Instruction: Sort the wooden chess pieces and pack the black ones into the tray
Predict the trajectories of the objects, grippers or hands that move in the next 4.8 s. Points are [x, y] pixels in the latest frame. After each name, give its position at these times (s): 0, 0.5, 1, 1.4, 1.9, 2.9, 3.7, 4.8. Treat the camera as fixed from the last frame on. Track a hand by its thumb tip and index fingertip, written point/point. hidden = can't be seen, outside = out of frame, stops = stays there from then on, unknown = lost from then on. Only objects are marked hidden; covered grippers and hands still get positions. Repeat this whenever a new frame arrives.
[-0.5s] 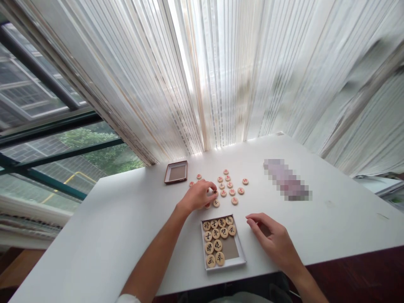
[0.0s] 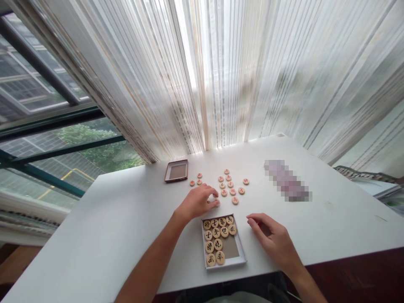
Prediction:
round wooden chess piece with black character: [217, 203] [217, 201] [215, 195] [209, 191] stops
left hand: [218, 202]/[218, 199] [219, 203]/[220, 201] [217, 201]/[217, 193] [211, 195]/[210, 187] [210, 192]/[211, 189] stops
right hand: [251, 221]/[248, 219] [251, 220]/[248, 219] [231, 199]/[227, 198] [208, 189]/[211, 190] [212, 195]/[210, 190] [213, 195]/[209, 187] [212, 193]/[209, 188] [212, 194]/[211, 191]

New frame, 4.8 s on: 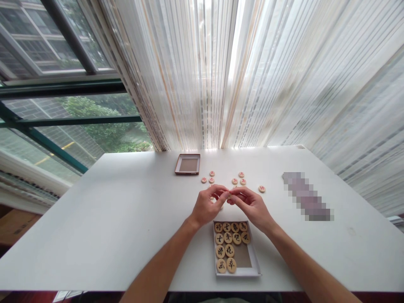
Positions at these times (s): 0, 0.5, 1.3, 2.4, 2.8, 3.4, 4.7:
round wooden chess piece with black character: [229, 194] [230, 193] [250, 249] [241, 266] stops
round wooden chess piece with black character: hidden hidden hidden hidden hidden [222, 188] [233, 193]
left hand: [229, 194]/[230, 192] [230, 198]/[233, 189] [231, 200]/[233, 198] [226, 196]/[228, 195] [223, 191]/[226, 192] [214, 186]/[217, 183] [234, 199]/[233, 189]
right hand: [233, 198]/[230, 193] [234, 196]/[232, 191] [248, 256]/[248, 252] [243, 267]/[238, 275] [248, 225]/[244, 225] [248, 185]/[244, 181] [241, 197]/[237, 192]

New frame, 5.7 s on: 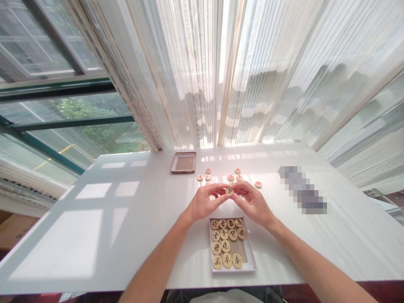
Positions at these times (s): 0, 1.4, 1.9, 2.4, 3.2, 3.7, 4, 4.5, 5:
right hand: [233, 195]/[232, 189] [232, 197]/[230, 189] [260, 185]/[258, 175] [294, 176]/[289, 171] [229, 194]/[226, 186] [231, 193]/[228, 187] [230, 192]/[230, 190] [230, 190]/[231, 193] [231, 192]/[230, 187]

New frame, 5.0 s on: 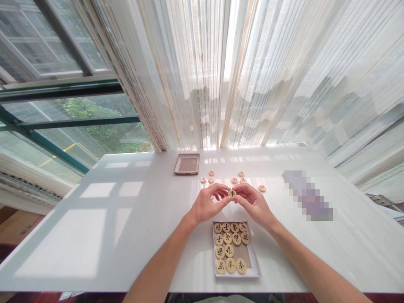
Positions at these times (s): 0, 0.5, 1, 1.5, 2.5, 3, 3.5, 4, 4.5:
round wooden chess piece with black character: [232, 194] [229, 194] [230, 195] [232, 193] [232, 194] [247, 209] [250, 237] [246, 253] [240, 249]
left hand: [233, 199]/[232, 192] [231, 195]/[229, 192] [228, 192]/[228, 193] [231, 198]/[231, 190] [229, 195]/[230, 192] [231, 201]/[233, 200] [237, 217]/[235, 217] [240, 224]/[234, 221] [239, 223]/[232, 222]
right hand: [236, 196]/[234, 190] [232, 198]/[231, 193] [231, 200]/[230, 193] [233, 197]/[232, 190] [234, 198]/[233, 193] [247, 210]/[250, 208] [250, 242]/[249, 234] [243, 249]/[245, 249] [239, 246]/[240, 250]

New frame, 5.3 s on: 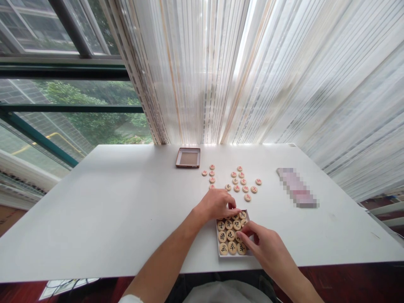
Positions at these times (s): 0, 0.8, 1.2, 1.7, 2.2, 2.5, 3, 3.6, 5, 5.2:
round wooden chess piece with black character: [235, 181] [235, 181] [235, 181] [235, 181] [235, 181] [235, 180] [235, 178] [233, 185] [248, 177] [247, 176]
left hand: [240, 211]/[233, 211] [239, 202]/[231, 206] [214, 176]/[215, 175] [226, 186]/[226, 185] [240, 180]/[237, 178] [240, 181]/[236, 181] [240, 179]/[236, 177] [237, 188]/[232, 183] [224, 179]/[223, 178] [224, 182]/[225, 181]
right hand: [240, 232]/[244, 240] [257, 223]/[259, 230] [263, 178]/[260, 179] [262, 169]/[258, 170] [261, 170]/[256, 171] [262, 169]/[258, 171] [261, 169]/[257, 171] [244, 186]/[240, 183] [251, 178]/[249, 174] [252, 177]/[248, 173]

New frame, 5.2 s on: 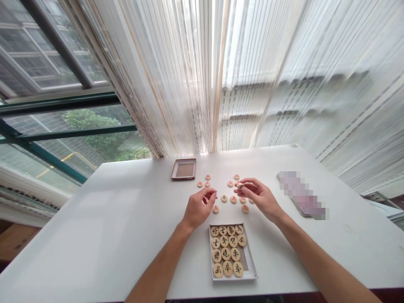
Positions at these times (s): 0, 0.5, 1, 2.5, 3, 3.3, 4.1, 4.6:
round wooden chess piece with black character: [240, 186] [229, 198] stops
left hand: [216, 195]/[217, 193] [225, 204]/[227, 195] [227, 206]/[227, 197] stops
right hand: [243, 188]/[241, 183] [233, 201]/[226, 192] [231, 204]/[228, 197] stops

